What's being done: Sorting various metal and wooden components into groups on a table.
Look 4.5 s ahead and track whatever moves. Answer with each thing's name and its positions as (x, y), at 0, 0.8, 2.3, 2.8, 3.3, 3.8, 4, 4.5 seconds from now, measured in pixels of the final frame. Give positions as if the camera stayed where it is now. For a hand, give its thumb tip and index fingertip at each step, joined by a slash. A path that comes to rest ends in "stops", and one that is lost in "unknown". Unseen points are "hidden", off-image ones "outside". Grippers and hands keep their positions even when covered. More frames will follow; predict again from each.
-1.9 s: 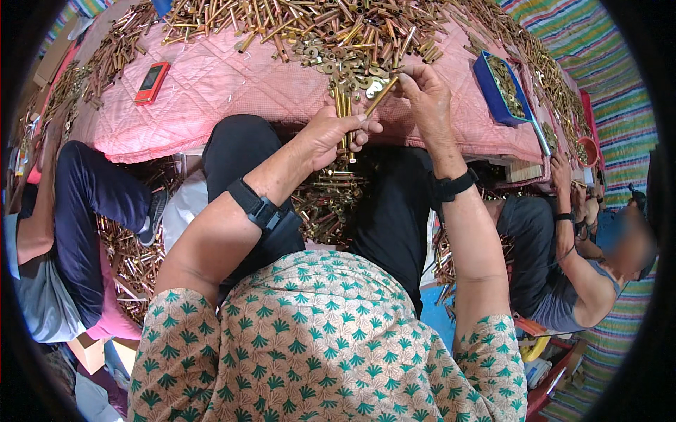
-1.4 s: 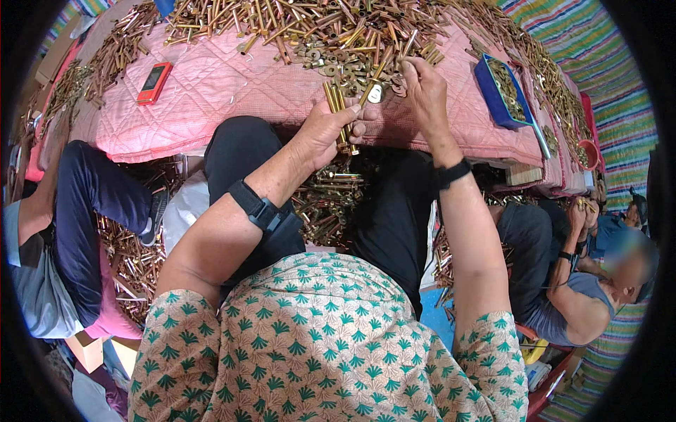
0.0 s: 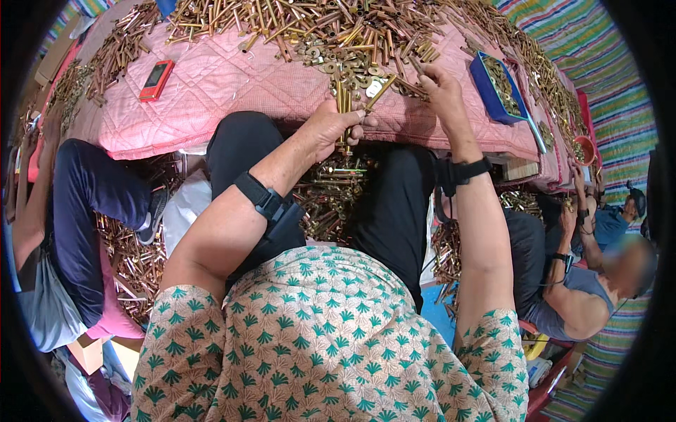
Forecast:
bunch of brass bolts: (343, 108) (349, 102) (330, 100) (342, 105) stops
long brass bolt: (378, 95) (385, 101) (370, 94) (385, 107) stops
metal sleeve tube: (417, 68) (430, 80) (375, 90) (388, 105) stops
left hand: (365, 113)/(369, 104) (367, 118)/(368, 115) (355, 103)/(354, 103) (364, 115)/(362, 118) stops
right hand: (420, 78)/(420, 70) (430, 79)/(427, 77) (407, 86)/(404, 81) (414, 97)/(410, 88) (412, 97)/(407, 87) (416, 100)/(412, 94) (414, 100)/(411, 96) (412, 94)/(411, 94)

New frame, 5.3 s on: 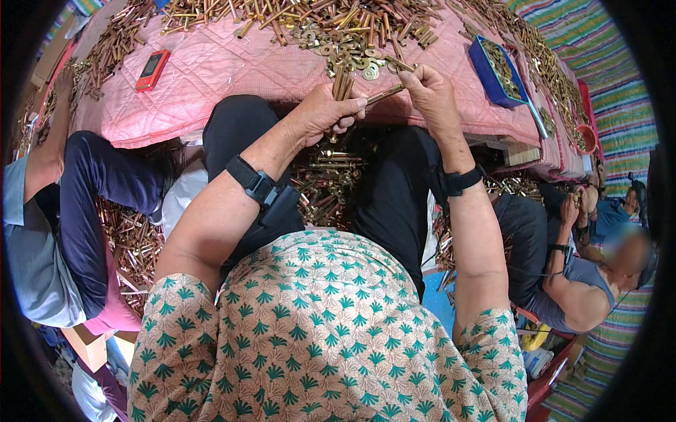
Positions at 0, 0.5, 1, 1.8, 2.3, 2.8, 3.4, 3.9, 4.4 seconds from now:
long brass bolt: (382, 95) (383, 98) (381, 98) (382, 103) (380, 107) stops
metal sleeve tube: (386, 93) (386, 96) (384, 96) (385, 101) (383, 106) stops
left hand: (365, 102)/(364, 105) (365, 104)/(362, 108) (363, 105)/(362, 106) (364, 108)/(363, 112) (364, 112)/(361, 113) (365, 111)/(362, 114) (364, 111)/(360, 114) (364, 110)/(362, 112) (362, 115)/(360, 115)
right hand: (401, 75)/(405, 80) (411, 85)/(409, 86) (405, 85)/(403, 86) (406, 89)/(411, 95) (404, 95)/(406, 97) (410, 94)/(408, 98) (407, 87)/(407, 100) (412, 96)/(410, 96) (409, 98)/(411, 105)

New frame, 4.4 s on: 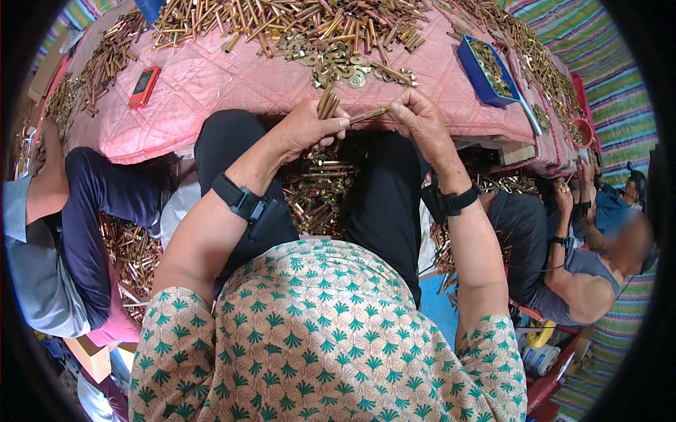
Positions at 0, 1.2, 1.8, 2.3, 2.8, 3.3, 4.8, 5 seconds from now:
long brass bolt: hidden hidden (330, 95) (344, 101) (351, 100) (350, 105) (367, 107) (366, 109)
metal sleeve tube: hidden hidden (379, 52) (384, 61) (383, 64) (382, 65) (408, 87) (403, 92)
left hand: (348, 123)/(347, 123) (341, 103)/(350, 102) (334, 98)/(340, 93) (347, 110)/(350, 108) (349, 108)/(352, 110) (349, 111)/(352, 112) (352, 123)/(350, 122) (351, 121)/(349, 120)
right hand: (395, 103)/(397, 110) (407, 84)/(407, 73) (383, 67)/(381, 59) (374, 79)/(380, 77) (373, 86)/(378, 83) (370, 89)/(379, 87) (405, 85)/(399, 88) (401, 88)/(396, 91)

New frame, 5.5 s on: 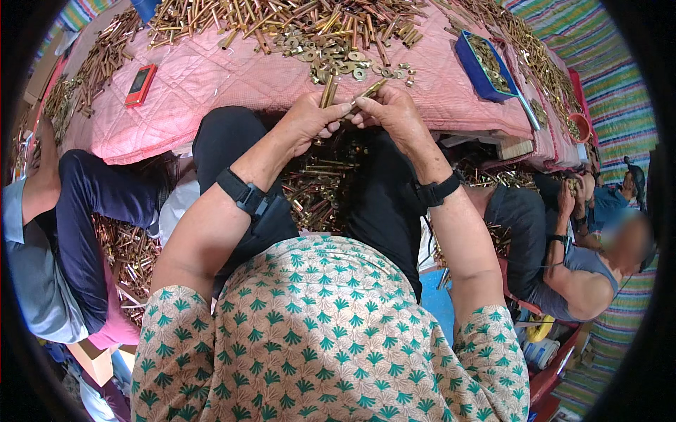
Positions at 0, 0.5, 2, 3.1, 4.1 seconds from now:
long brass bolt: (359, 100) (355, 86) (373, 100) (375, 109) (373, 109)
metal sleeve tube: (371, 91) (360, 80) (376, 98) (379, 107) (377, 106)
left hand: (351, 105)/(355, 110) (345, 95)/(343, 94) (353, 111)/(355, 111) (357, 119)/(358, 117) (356, 117)/(356, 117)
right hand: (360, 97)/(358, 101) (411, 85)/(409, 77) (405, 88)/(397, 80) (402, 99)/(398, 94) (397, 92)/(398, 96)

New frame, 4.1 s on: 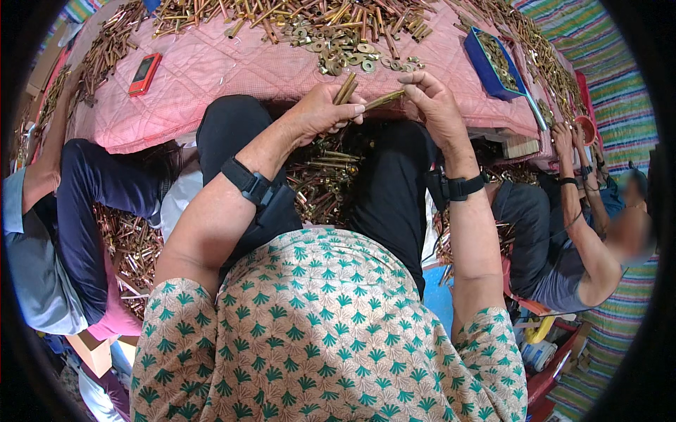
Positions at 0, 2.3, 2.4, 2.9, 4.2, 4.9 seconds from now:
bunch of brass bolts: (344, 92) (347, 90) (347, 91) (346, 84) (341, 84) (328, 72)
metal sleeve tube: hidden (413, 63) (406, 66) (412, 62) (383, 88) (367, 74)
left hand: (364, 109)/(364, 109) (364, 100)/(366, 106) (365, 103)/(368, 109) (361, 96)/(362, 101) (365, 95)/(369, 102) (353, 87)/(355, 89)
right hand: (407, 85)/(407, 90) (394, 71)/(392, 70) (390, 74)/(392, 73) (406, 78)/(406, 67) (384, 84)/(382, 85) (392, 62)/(389, 59)

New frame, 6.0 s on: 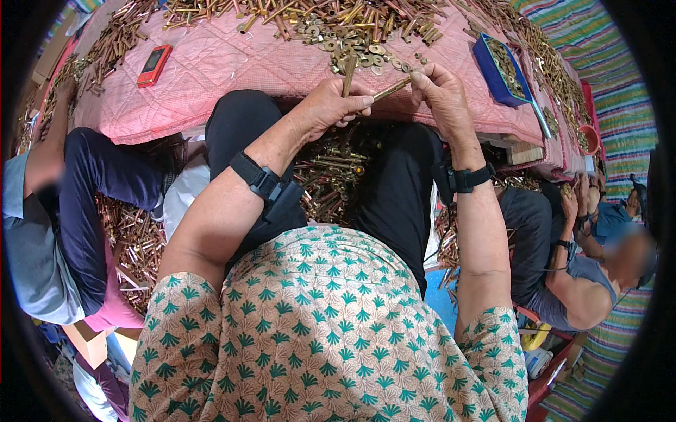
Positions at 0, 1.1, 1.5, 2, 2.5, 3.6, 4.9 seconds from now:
bunch of brass bolts: (348, 81) (329, 140) (306, 205) (298, 232) (309, 231) (359, 103) (385, 114)
long brass bolt: (387, 92) (367, 157) hidden hidden hidden hidden hidden
metal sleeve tube: (391, 90) (371, 154) hidden hidden hidden hidden hidden
left hand: (373, 100)/(373, 102) (351, 162)/(354, 159) (311, 215)/(323, 210) (310, 249)/(320, 240) (305, 238)/(320, 231) (357, 113)/(367, 118) (385, 117)/(392, 122)
right hand: (413, 77)/(411, 74) (393, 143)/(394, 145) (440, 192)/(438, 184) (409, 239)/(416, 237) (418, 242)/(424, 240) (395, 68)/(397, 61) (406, 93)/(409, 89)

